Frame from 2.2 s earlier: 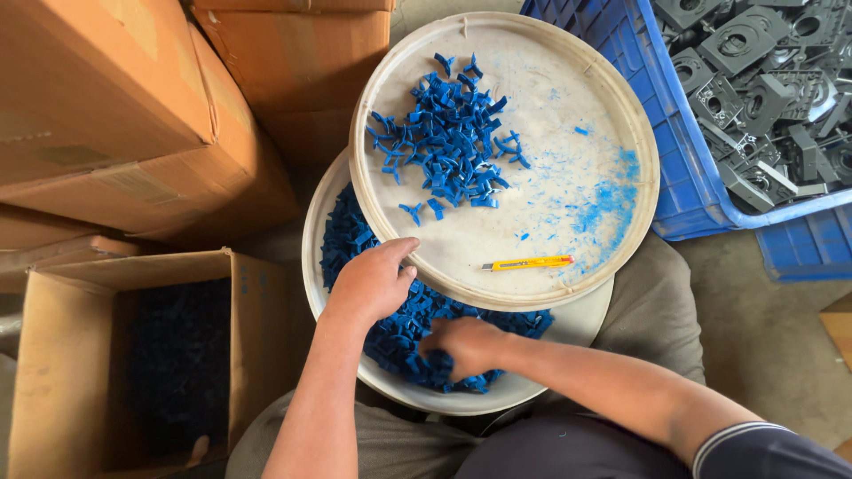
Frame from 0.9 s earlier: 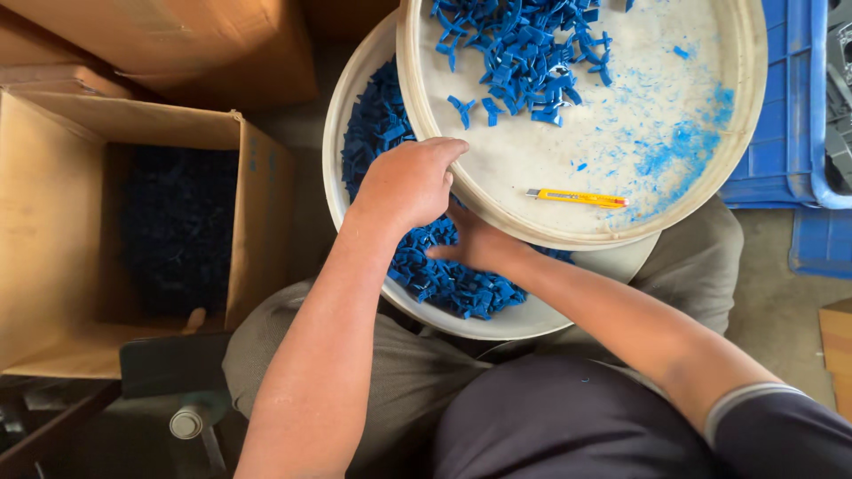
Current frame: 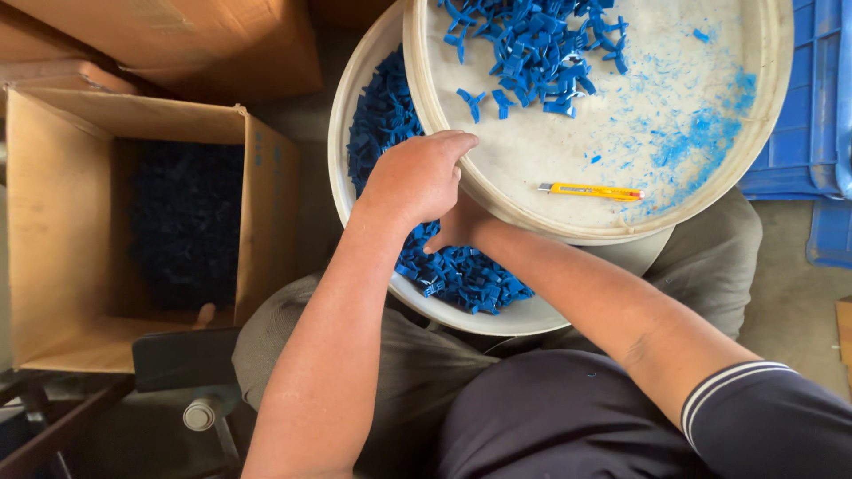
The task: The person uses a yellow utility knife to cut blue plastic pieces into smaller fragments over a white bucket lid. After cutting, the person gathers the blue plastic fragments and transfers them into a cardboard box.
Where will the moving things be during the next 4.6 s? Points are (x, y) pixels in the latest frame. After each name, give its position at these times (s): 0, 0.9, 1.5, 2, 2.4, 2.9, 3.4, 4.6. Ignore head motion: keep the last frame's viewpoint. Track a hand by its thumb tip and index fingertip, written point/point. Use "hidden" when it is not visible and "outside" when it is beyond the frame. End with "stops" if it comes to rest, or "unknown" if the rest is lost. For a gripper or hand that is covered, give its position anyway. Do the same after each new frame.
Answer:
white bucket lid with blue shavings: (598, 64) (581, 58) (592, 58) (606, 90) stops
handful of blue plastic pieces: (433, 236) (432, 244) (564, 61) hidden hidden hidden hidden hidden
left hand: (451, 170)/(473, 144) (445, 166)/(460, 137) (407, 127)/(416, 87) (416, 199)/(377, 142) (456, 247)/(425, 203) (445, 214)/(382, 195) (457, 227)/(406, 207) (477, 226)/(447, 222)
right hand: (428, 257)/(418, 199) (444, 268)/(424, 248) (547, 119)/(580, 8) (506, 277)/(506, 246) (505, 247)/(503, 230) (521, 239)/(512, 233) (519, 236)/(511, 233) (524, 288)/(513, 231)

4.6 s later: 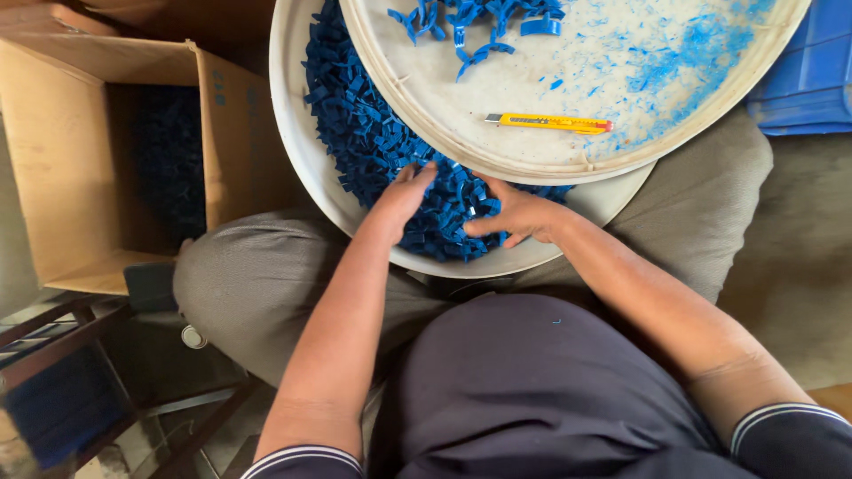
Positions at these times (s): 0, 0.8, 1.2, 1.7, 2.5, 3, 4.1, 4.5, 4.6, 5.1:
double handful of blue plastic pieces: (453, 206) (455, 215) (412, 208) (386, 192) outside hidden hidden hidden hidden hidden
small blue plastic piece: hidden hidden hidden hidden hidden hidden (519, 212) (493, 232) (492, 234) (504, 227)
left hand: (434, 166)/(415, 163) (458, 176)/(448, 164) (416, 187)/(414, 167) (384, 173)/(383, 141) outside unknown
right hand: (469, 229)/(475, 172) (465, 253)/(468, 162) (423, 250)/(417, 158) (398, 240)/(394, 143) outside (426, 276)/(390, 250) (512, 225)/(522, 221) (491, 241)/(505, 235) (493, 239)/(510, 234) (506, 241)/(518, 241)

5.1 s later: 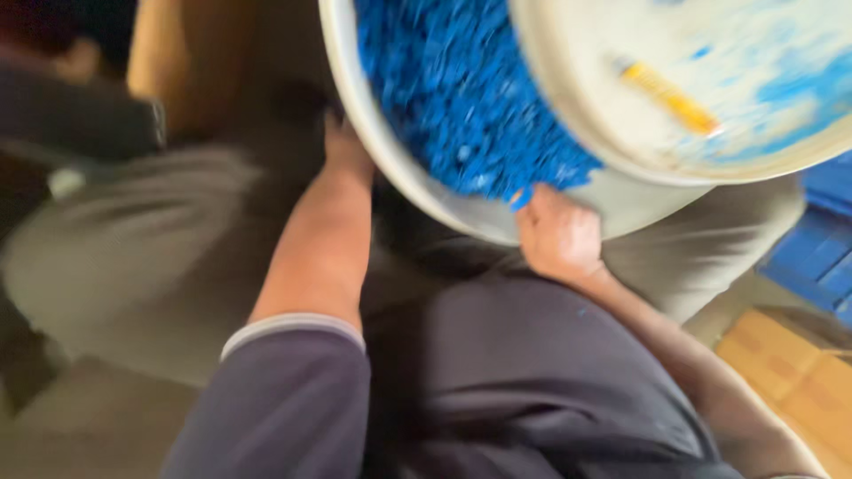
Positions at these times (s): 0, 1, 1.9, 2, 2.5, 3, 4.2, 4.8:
small blue plastic piece: (520, 198) (523, 211) (525, 218) (524, 218) (522, 212) (492, 206) hidden hidden
left hand: (378, 90)/(389, 75) (434, 141)/(413, 128) (421, 130)/(398, 127) (419, 131)/(397, 128) (407, 126)/(384, 127) (330, 35)/(305, 48) outside outside
right hand: (518, 214)/(529, 218) (521, 207)/(522, 203) (523, 216)/(525, 210) (523, 217)/(524, 212) (519, 213)/(521, 208) (497, 211)/(504, 201) (571, 209)/(565, 182) (490, 185)/(504, 133)

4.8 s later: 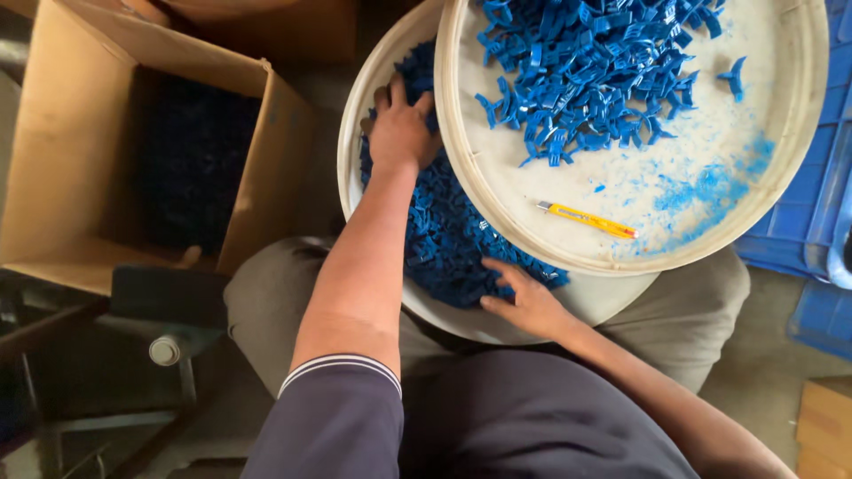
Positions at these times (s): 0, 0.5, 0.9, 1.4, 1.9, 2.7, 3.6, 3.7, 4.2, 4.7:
double handful of blue plastic pieces: hidden hidden hidden hidden (446, 228) (449, 260) (445, 248) (442, 246) (441, 250) (468, 261)
left hand: (444, 128)/(433, 89) (447, 212)/(447, 174) (433, 155)/(400, 116) (441, 196)/(422, 172) (454, 252)/(427, 181) (422, 293)/(444, 211) (421, 278)/(436, 219) (413, 274)/(431, 216) (410, 266)/(440, 212) (437, 277)/(470, 220)
right hand: (485, 301)/(488, 258) (467, 260)/(492, 210) (467, 266)/(484, 218) (451, 266)/(472, 199) (441, 277)/(468, 202) (456, 305)/(463, 220) (442, 289)/(457, 219) (436, 286)/(456, 218) (435, 285)/(464, 217) (463, 302)/(494, 230)

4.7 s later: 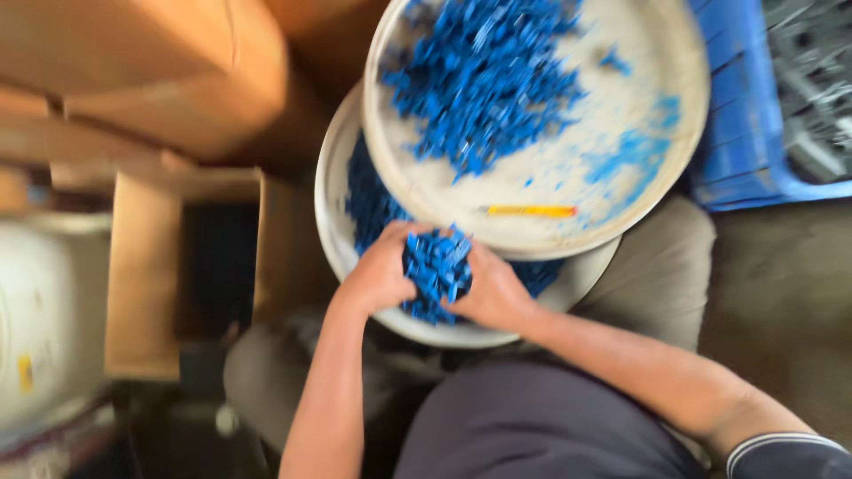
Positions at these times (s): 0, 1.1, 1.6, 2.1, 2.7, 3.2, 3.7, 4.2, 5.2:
double handful of blue plastic pieces: (437, 265) (513, 18) hidden hidden hidden hidden hidden hidden hidden
double handful of blue plastic pieces: hidden hidden hidden hidden hidden (417, 264) (415, 273) (420, 274) (444, 290)
left hand: (416, 286)/(429, 231) (478, 68)/outside (387, 214)/(356, 203) (421, 229)/(395, 202) (397, 258)/(399, 211) (403, 269)/(400, 224) (406, 302)/(405, 231) (418, 300)/(416, 251) (449, 307)/(440, 261)
right hand: (442, 302)/(448, 233) (552, 25)/outside (461, 318)/(453, 299) (446, 244)/(456, 227) (432, 270)/(439, 214) (415, 298)/(424, 229) (422, 315)/(416, 241) (435, 312)/(410, 244) (458, 319)/(448, 273)

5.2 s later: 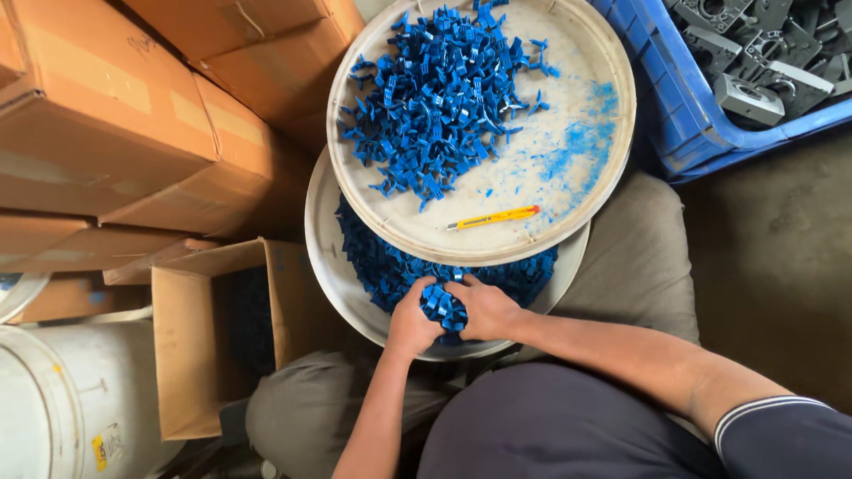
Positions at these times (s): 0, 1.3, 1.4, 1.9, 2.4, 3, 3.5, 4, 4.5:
white bucket lid with blue shavings: (481, 117) (481, 117) (481, 117) (480, 131) (454, 217) (450, 206) (437, 210) (446, 207) (446, 207)
yellow utility knife: (495, 218) (495, 218) (495, 218) (495, 218) (495, 218) (495, 218) (495, 218) (474, 309) (504, 317)
double handful of blue plastic pieces: (443, 306) (420, 31) (411, 47) hidden hidden hidden hidden hidden hidden
left hand: (450, 321)/(434, 280) (437, 65)/(411, 12) (427, 84)/(385, 20) (389, 205)/(350, 188) (377, 306)/(348, 292) (369, 316)/(351, 308) (351, 299)/(329, 303) (396, 269)/(334, 273) (445, 247)/(370, 232)
right hand: (463, 332)/(445, 290) (416, 43)/(397, 4) (412, 37)/(397, 0) (603, 96)/(617, 91) (571, 153)/(594, 157) (569, 162)/(595, 163) (548, 187)/(568, 148) (484, 313)/(481, 304) (520, 317)/(512, 307)

